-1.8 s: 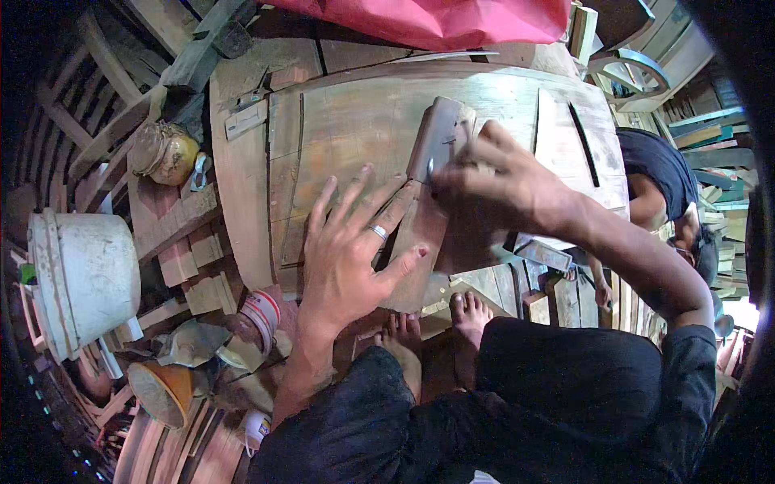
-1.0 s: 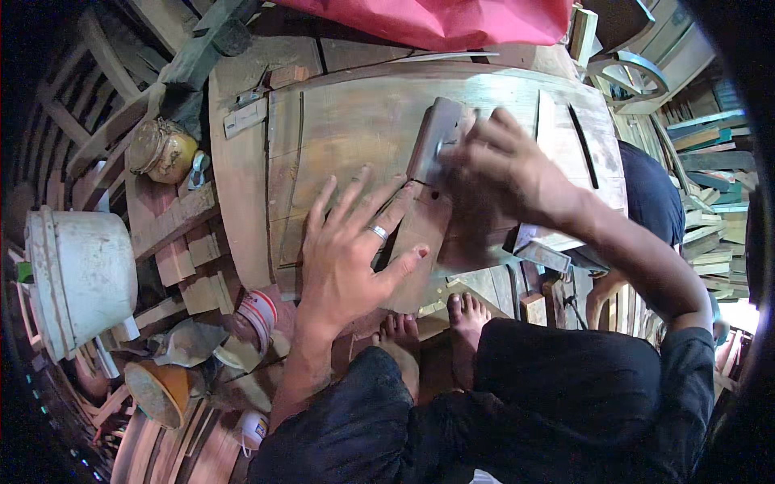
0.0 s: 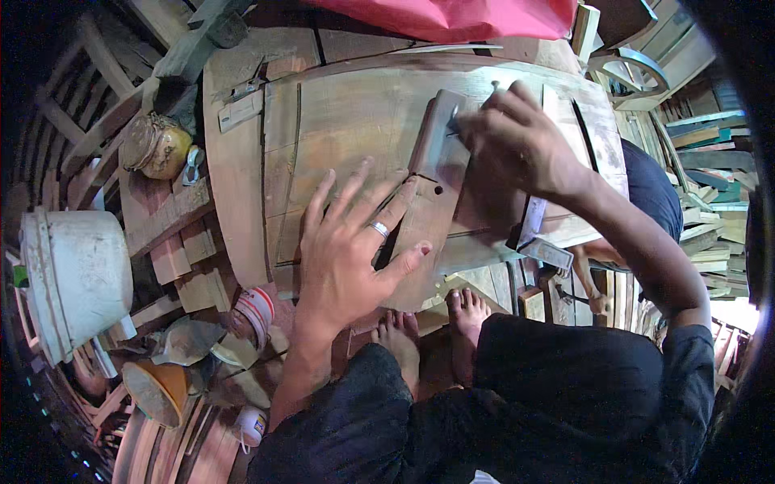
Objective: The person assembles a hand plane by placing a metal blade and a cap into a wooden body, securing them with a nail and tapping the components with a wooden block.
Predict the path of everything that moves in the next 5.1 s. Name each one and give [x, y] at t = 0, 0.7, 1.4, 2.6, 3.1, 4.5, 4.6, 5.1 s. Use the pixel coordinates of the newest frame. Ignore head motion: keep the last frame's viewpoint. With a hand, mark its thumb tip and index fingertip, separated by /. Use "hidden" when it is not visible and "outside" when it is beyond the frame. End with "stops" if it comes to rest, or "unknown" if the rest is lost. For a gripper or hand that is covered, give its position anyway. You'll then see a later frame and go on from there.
small metal blade: [454, 117] [432, 155] [450, 102] [439, 145] [459, 115] [450, 126] [432, 169] [436, 163]
long dark nail: [495, 87] [471, 119] [492, 77] [479, 110] hidden hidden [465, 128] [472, 123]
right hand: [487, 155]/[463, 125] [473, 188]/[448, 165] [482, 135]/[454, 109] [473, 171]/[453, 154] [487, 143]/[465, 116] [483, 159]/[459, 124] [478, 186]/[447, 161] [474, 182]/[453, 162]

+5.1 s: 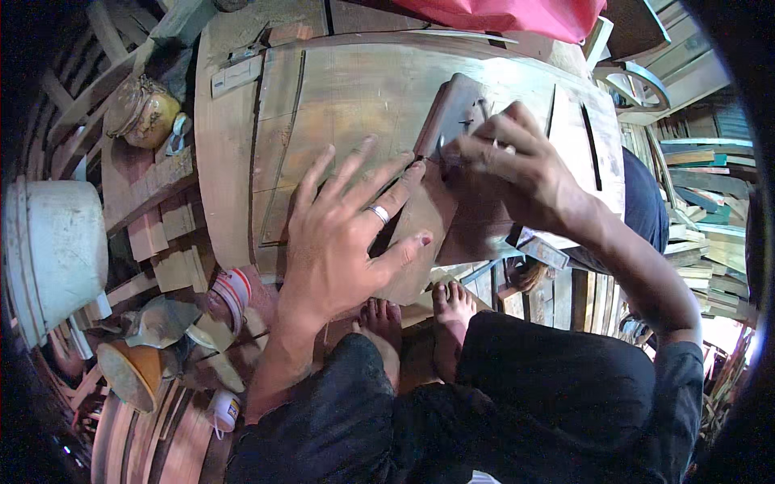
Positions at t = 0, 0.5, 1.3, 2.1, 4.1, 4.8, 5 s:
small metal blade: [441, 146] [462, 117] [456, 127] [461, 113] [459, 102] stops
right hand: [478, 170]/[459, 147] [482, 144]/[474, 126] [482, 156]/[469, 141] [485, 146]/[469, 125] [492, 125]/[467, 119] [493, 114]/[466, 108] [490, 116]/[471, 111]

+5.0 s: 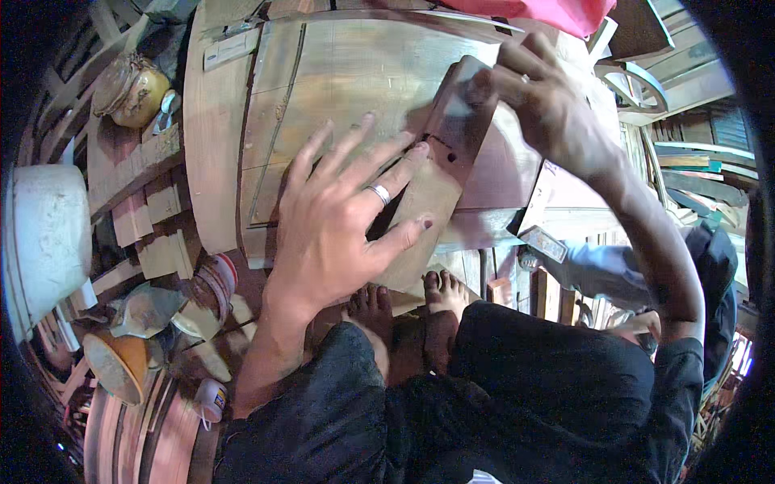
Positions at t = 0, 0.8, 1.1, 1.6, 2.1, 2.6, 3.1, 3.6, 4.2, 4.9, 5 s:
small metal blade: [473, 87] [468, 103] [477, 93] [460, 131] [486, 66] [485, 69] [477, 88] [488, 66] [485, 82] [447, 129] [493, 79]
long dark nail: hidden hidden hidden hidden hidden [513, 117] [504, 126] [516, 109] [511, 123] [487, 174] [523, 119]
right hand: [500, 103]/[482, 96] [501, 117]/[481, 116] [513, 113]/[490, 107] [507, 121]/[485, 124] [504, 67]/[490, 57] [503, 64]/[490, 59] [487, 82]/[495, 82] [499, 76]/[505, 72] [491, 89]/[504, 88] [481, 109]/[491, 102] [498, 83]/[505, 81]

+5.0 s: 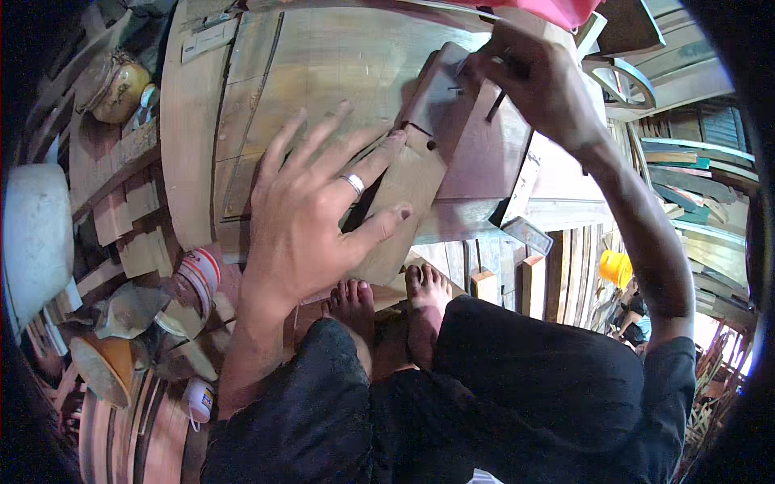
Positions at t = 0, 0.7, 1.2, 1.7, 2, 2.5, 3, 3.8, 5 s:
small metal blade: [465, 65] [448, 90] [448, 80] [432, 95] [432, 99] [421, 119] [463, 54] [438, 70] [450, 61]
long dark nail: [496, 105] [476, 134] [478, 120] [462, 143] [462, 144] [453, 165] [490, 96] [473, 109] [486, 97]
right hand: [470, 69]/[477, 68] [461, 96]/[465, 87] [460, 85]/[468, 81] [450, 88]/[460, 81] [450, 87]/[462, 81] [451, 102]/[460, 97] [467, 72]/[474, 65] [455, 70]/[459, 66] [466, 60]/[470, 57]

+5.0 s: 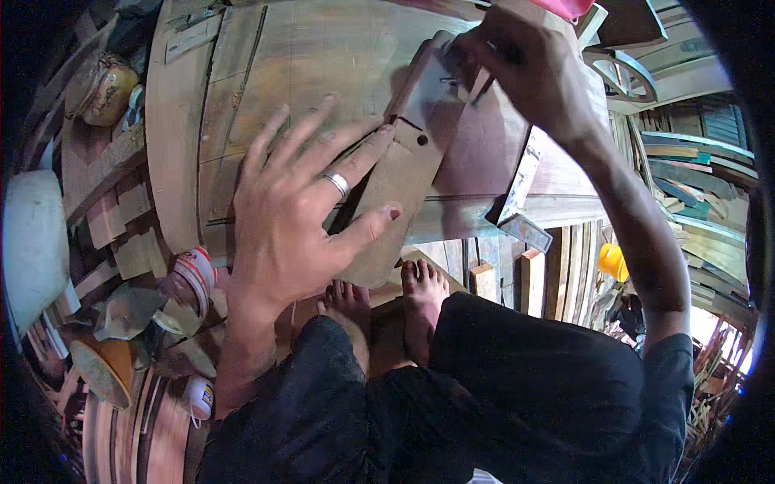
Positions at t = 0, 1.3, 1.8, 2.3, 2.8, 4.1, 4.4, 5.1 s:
small metal blade: [446, 51] [440, 80] [457, 59] [461, 45] [463, 45] [419, 125] [426, 124] [439, 96]
long dark nail: [483, 88] [477, 124] [489, 102] [488, 89] [490, 90] [461, 181] [469, 175] [469, 151]
right hand: [462, 50]/[467, 47] [464, 69]/[476, 69] [469, 53]/[482, 60] [471, 46]/[481, 50] [461, 66]/[478, 70] [448, 109]/[462, 102] [447, 107]/[462, 109] [458, 94]/[475, 92]

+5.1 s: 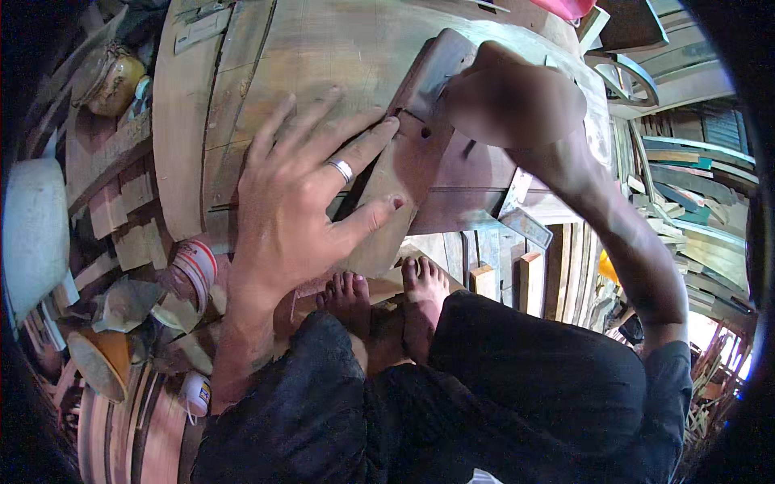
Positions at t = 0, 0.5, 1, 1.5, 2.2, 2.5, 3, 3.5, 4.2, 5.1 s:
small metal blade: [440, 94] [443, 74] [436, 73] [411, 109] [452, 37] [472, 39] [466, 65] [447, 90] [484, 58] [467, 81]
long dark nail: [469, 149] [472, 124] [474, 119] [454, 163] [485, 81] [498, 77] [501, 110] [484, 141] [507, 102] [500, 126]
left hand: [374, 195]/[388, 124] [374, 197]/[385, 126] [374, 200]/[384, 126] [373, 202]/[379, 129] [386, 197]/[388, 126] [388, 199]/[394, 128] [379, 203]/[402, 147] stops
right hand: [458, 93]/[475, 91] [457, 81]/[469, 78] [454, 79]/[470, 70] [441, 97]/[455, 87] [458, 43]/[465, 42] [476, 37]/[484, 40] [485, 61]/[501, 66] [470, 75]/[484, 76] [489, 64]/[500, 69] [493, 67]/[506, 78]

